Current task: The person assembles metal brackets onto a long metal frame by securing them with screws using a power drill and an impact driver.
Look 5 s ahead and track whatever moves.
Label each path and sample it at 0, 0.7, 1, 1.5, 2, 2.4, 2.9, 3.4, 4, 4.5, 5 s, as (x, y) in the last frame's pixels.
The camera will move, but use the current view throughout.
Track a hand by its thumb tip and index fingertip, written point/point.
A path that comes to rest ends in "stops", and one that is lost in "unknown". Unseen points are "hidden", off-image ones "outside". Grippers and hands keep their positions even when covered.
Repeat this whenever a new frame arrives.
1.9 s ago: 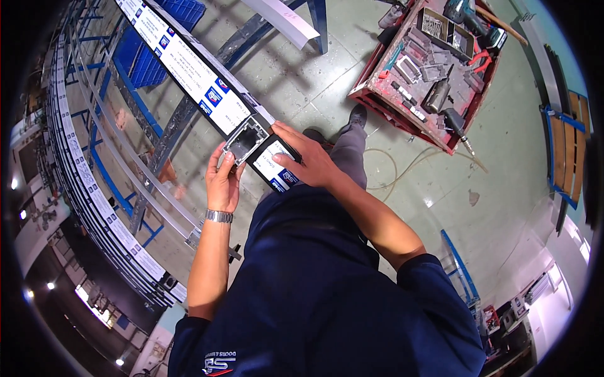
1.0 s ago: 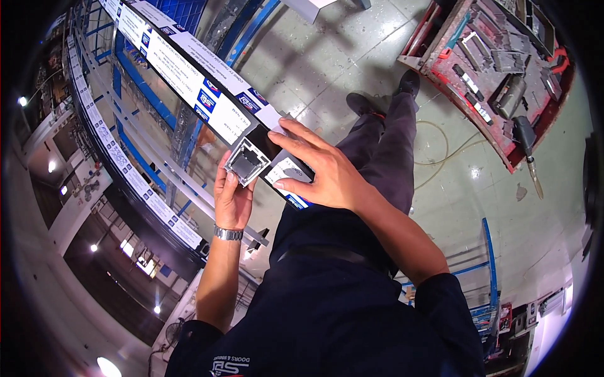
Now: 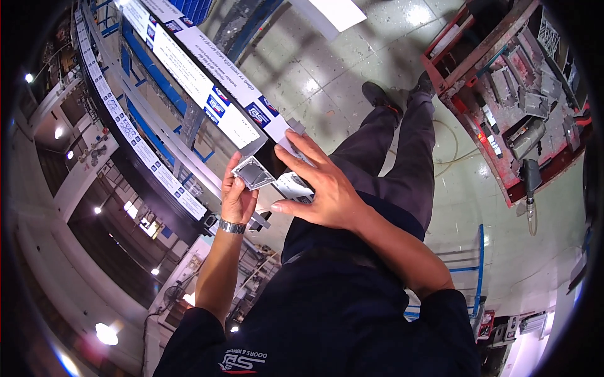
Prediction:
short hollow aluminum profile piece: (253, 172) (290, 146) (296, 142) (292, 145) (320, 128) (285, 148) (283, 143) (265, 140) (266, 142) (281, 144) (288, 144)
left hand: (238, 179)/(238, 152) (267, 159)/(267, 142) (267, 160)/(273, 141) (271, 164)/(266, 142) (291, 196)/(281, 169) (262, 171)/(260, 152) (263, 157)/(268, 143) (251, 150)/(256, 140) (253, 151)/(259, 141) (264, 155)/(271, 140) (268, 157)/(274, 140)
right hand: (282, 204)/(281, 150) (307, 146)/(315, 119) (313, 136)/(325, 108) (314, 134)/(323, 119) (315, 133)/(322, 118) (304, 139)/(314, 117) (296, 143)/(305, 118) (295, 161)/(298, 128) (290, 158)/(267, 113) (310, 149)/(278, 121) (289, 119)/(301, 78)

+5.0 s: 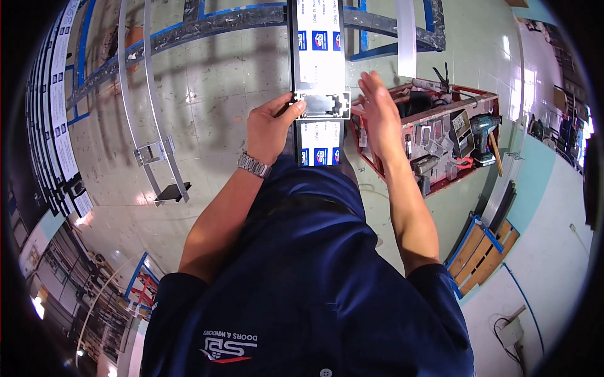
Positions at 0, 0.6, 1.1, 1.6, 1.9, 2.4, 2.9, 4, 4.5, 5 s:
short hollow aluminum profile piece: (322, 106) (316, 104) (312, 102) (305, 102) (307, 102) (306, 101) (306, 102) (314, 101) stops
left hand: (300, 106)/(293, 98) (297, 105)/(288, 85) (306, 116)/(318, 82) (305, 116)/(314, 81) (306, 117)/(316, 81) (305, 117)/(318, 76) (304, 117)/(317, 74) (308, 115)/(323, 76) (301, 124)/(313, 77) (298, 116)/(301, 84)
right hand: (373, 90)/(365, 75) (328, 127)/(339, 103) (321, 130)/(335, 108) (323, 139)/(331, 115) (323, 139)/(331, 114) (318, 130)/(334, 93) (326, 149)/(340, 118) (320, 150)/(336, 111) (330, 140)/(340, 113) (341, 115)/(342, 82)

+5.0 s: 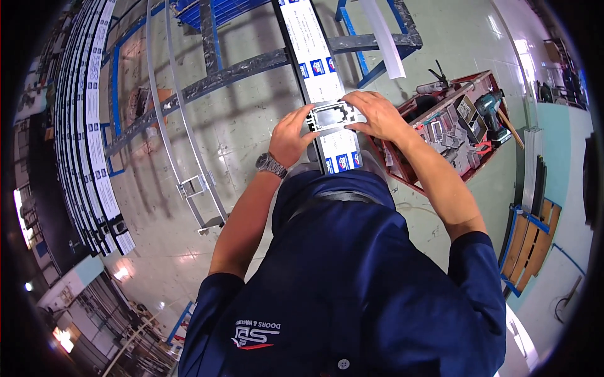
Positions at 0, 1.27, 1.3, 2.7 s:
short hollow aluminum profile piece: (330, 116) (330, 118) (329, 118) (310, 116)
left hand: (317, 133)/(313, 106) (327, 137)/(313, 111) (322, 139)/(308, 113) (304, 130)/(302, 102)
right hand: (353, 125)/(345, 97) (352, 142)/(355, 122) (348, 143)/(353, 121) (415, 176)/(422, 173)

